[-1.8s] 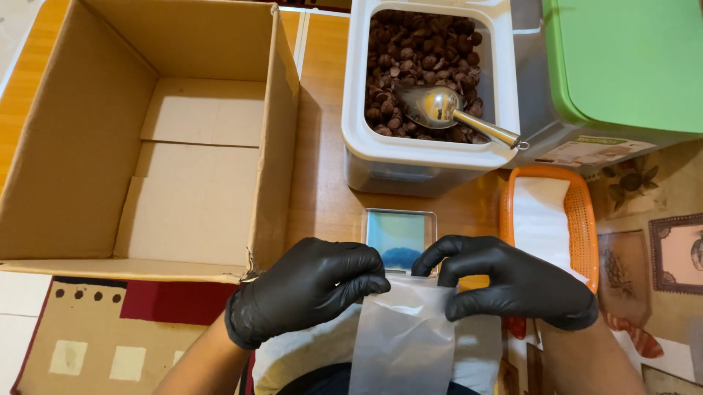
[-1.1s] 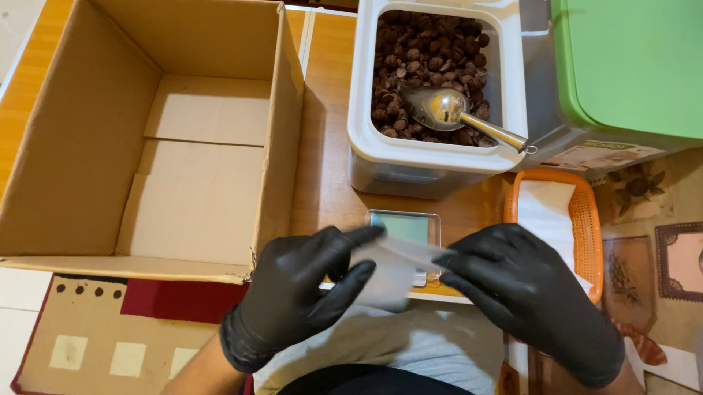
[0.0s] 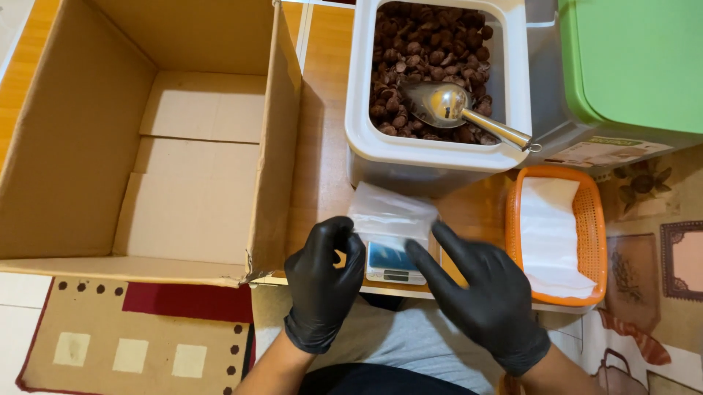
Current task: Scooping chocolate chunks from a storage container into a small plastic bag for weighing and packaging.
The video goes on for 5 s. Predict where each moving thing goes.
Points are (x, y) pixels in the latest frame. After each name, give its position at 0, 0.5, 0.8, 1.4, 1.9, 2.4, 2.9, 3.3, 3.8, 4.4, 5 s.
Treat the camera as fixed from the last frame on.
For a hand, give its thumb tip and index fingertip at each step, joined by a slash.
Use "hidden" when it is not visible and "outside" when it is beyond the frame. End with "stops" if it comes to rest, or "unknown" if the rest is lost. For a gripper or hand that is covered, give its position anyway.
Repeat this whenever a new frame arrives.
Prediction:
small translucent plastic bag: (391, 216) (393, 229) (378, 231) (388, 220) (393, 225) (394, 226) (398, 222) (400, 217) stops
left hand: (345, 232)/(349, 226) (361, 255)/(366, 254) (356, 264)/(360, 269) (346, 249)/(346, 246) (357, 258)/(356, 256) (359, 250)/(358, 249) (363, 249)/(364, 250) (372, 247)/(365, 255) (363, 244)/(360, 257) (367, 244)/(362, 251) (363, 242)/(362, 259)
right hand: (452, 263)/(412, 244) (419, 256)/(442, 243) (416, 247)/(437, 237) (419, 255)/(430, 255) (429, 251)/(449, 242) (432, 242)/(440, 245) (437, 239)/(447, 246) (438, 240)/(454, 237) (430, 244)/(450, 242) (435, 245)/(454, 236) (442, 233)/(451, 244)

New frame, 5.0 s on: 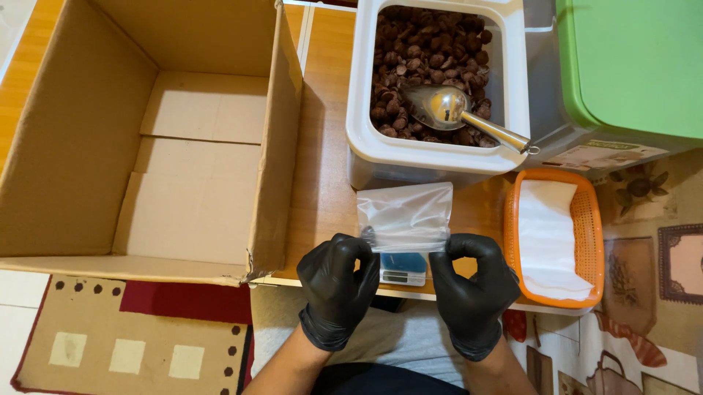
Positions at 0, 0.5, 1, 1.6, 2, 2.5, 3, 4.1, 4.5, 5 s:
small translucent plastic bag: (405, 218) (410, 218) (409, 215) (409, 216) (416, 225) (410, 221) (407, 222) (427, 247) (410, 256) (410, 257)
left hand: (365, 242)/(364, 259) (377, 241)/(373, 244) (370, 238)/(370, 243) (373, 243)/(370, 248) (384, 247)/(380, 259) (369, 241)/(370, 249) (359, 241)/(361, 246) (392, 252)/(393, 244) (381, 235)/(376, 224) (400, 250)/(387, 229)
right hand: (443, 234)/(453, 245) (452, 230)/(459, 245) (453, 232)/(457, 239) (453, 228)/(459, 235) (454, 239)/(478, 251) (442, 229)/(458, 243) (437, 240)/(446, 252) (447, 282)/(441, 266) (447, 287)/(442, 286) (459, 285)/(432, 282)

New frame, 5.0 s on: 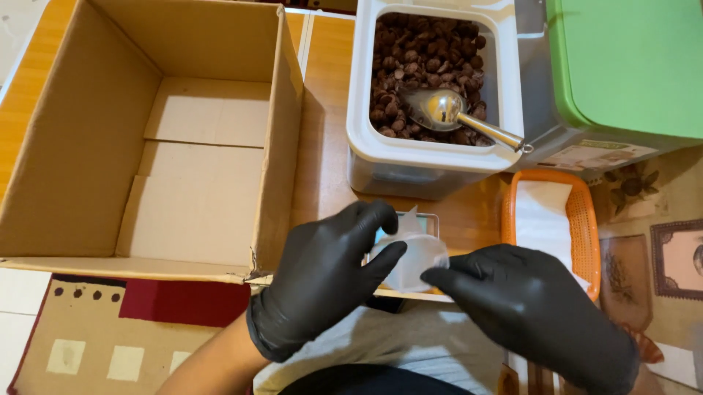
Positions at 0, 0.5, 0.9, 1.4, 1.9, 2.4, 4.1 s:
small translucent plastic bag: (411, 255) (413, 254) (418, 252) (397, 267) (402, 262) (407, 274) (410, 285)
left hand: (401, 247)/(388, 228) (404, 260)/(386, 256) (396, 246)/(388, 252) (388, 245)/(376, 224) (373, 245)/(373, 240) (396, 271)/(395, 263) (419, 321)/(399, 232)
right hand: (459, 282)/(432, 279) (470, 289)/(442, 282) (425, 303)/(417, 280) (441, 288)/(422, 279) (445, 293)/(428, 280) (443, 322)/(429, 298) unknown

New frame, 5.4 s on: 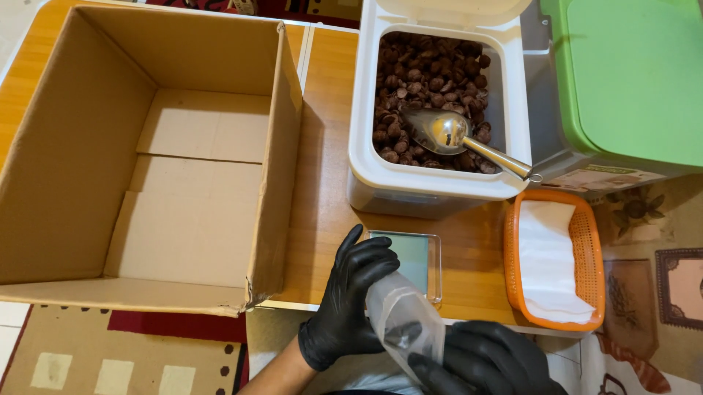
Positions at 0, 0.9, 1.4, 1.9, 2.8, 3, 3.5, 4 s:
small translucent plastic bag: (404, 320) (393, 226) stops
metal scoop: (451, 134) (452, 85) (451, 79) (456, 95) (429, 103) (430, 98) (418, 114) (426, 111)
left hand: (421, 332)/(395, 264) (401, 257)/(372, 177) (391, 255)/(371, 182) (393, 252)/(374, 180) (397, 252)/(374, 175) (397, 250)/(374, 173) (397, 250)/(374, 173) (402, 254)/(376, 173)
right hand: (431, 358)/(412, 353) (517, 92)/(512, 59) (501, 89)/(494, 100) (520, 97)/(509, 108) (462, 99)/(471, 119) (472, 99)/(480, 119) (435, 96)/(468, 125) (451, 90)/(475, 129)

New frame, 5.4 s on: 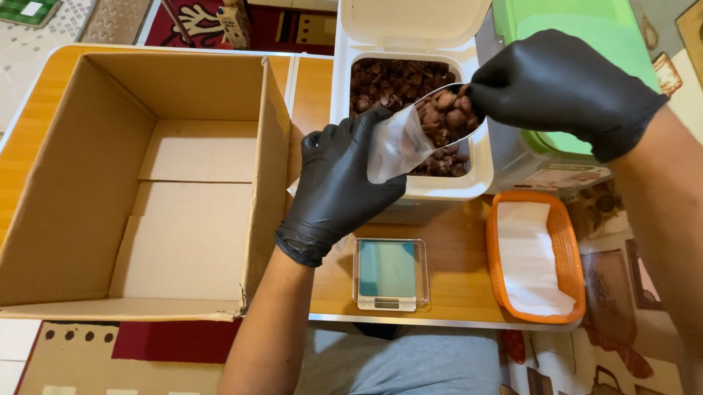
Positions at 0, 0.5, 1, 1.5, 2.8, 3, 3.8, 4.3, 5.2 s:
small translucent plastic bag: (393, 147) (384, 146) (404, 148) (405, 147) (327, 181) (333, 180) (352, 184) (356, 182) (368, 241)
metal scoop: (446, 114) (451, 111) (455, 124) (447, 125) (435, 134) (435, 129) (446, 116) (455, 122) (432, 146)
left hand: (398, 179)/(384, 117) (392, 173)/(376, 116) (421, 178)/(400, 120) (435, 165)/(414, 103) (337, 176)/(304, 126) (363, 191)/(322, 135) (378, 198)/(348, 140) (381, 199)/(353, 137) (390, 269)/(369, 190)
right hand: (481, 87)/(516, 102) (489, 81)/(500, 110) (474, 99)/(496, 122) (472, 101)/(506, 114) (460, 103)/(493, 117) (464, 103)/(475, 131) (461, 82)/(501, 102) (470, 88)/(512, 111) (464, 123)/(485, 129)

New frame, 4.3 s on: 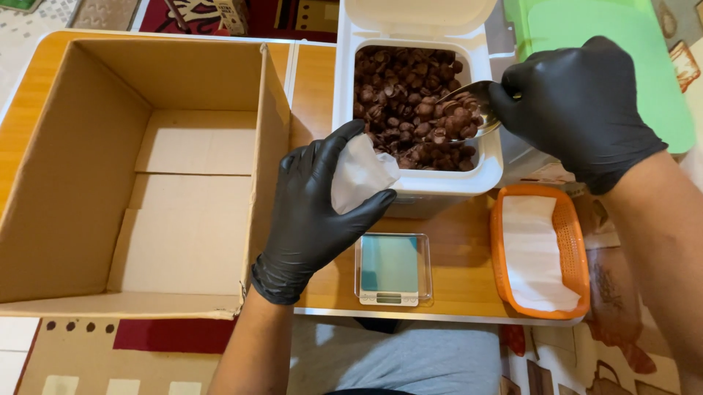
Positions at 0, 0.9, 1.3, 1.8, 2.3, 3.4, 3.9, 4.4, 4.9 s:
small translucent plastic bag: (361, 176) (375, 237) (388, 248) (391, 238) (376, 225) (393, 244) (384, 246) (373, 225) (362, 214)
metal scoop: (464, 113) (439, 138) (419, 121) (419, 121) (419, 121) (419, 121) (419, 121) (419, 121) (418, 98)
left hand: (388, 193)/(360, 129) (397, 266)/(376, 184) (413, 274)/(393, 195) (383, 274)/(378, 203) (305, 257)/(375, 279) (406, 279)/(384, 211) (410, 301)/(354, 201) (399, 253)/(362, 189) (387, 241)/(350, 167)
right hand: (480, 78)/(523, 102) (474, 114)/(495, 120) (413, 222)/(430, 214) (410, 239)/(427, 205) (436, 187)/(429, 184) (431, 246)/(423, 201) (416, 290)/(412, 275) (423, 140)/(464, 120) (486, 91)/(463, 91)

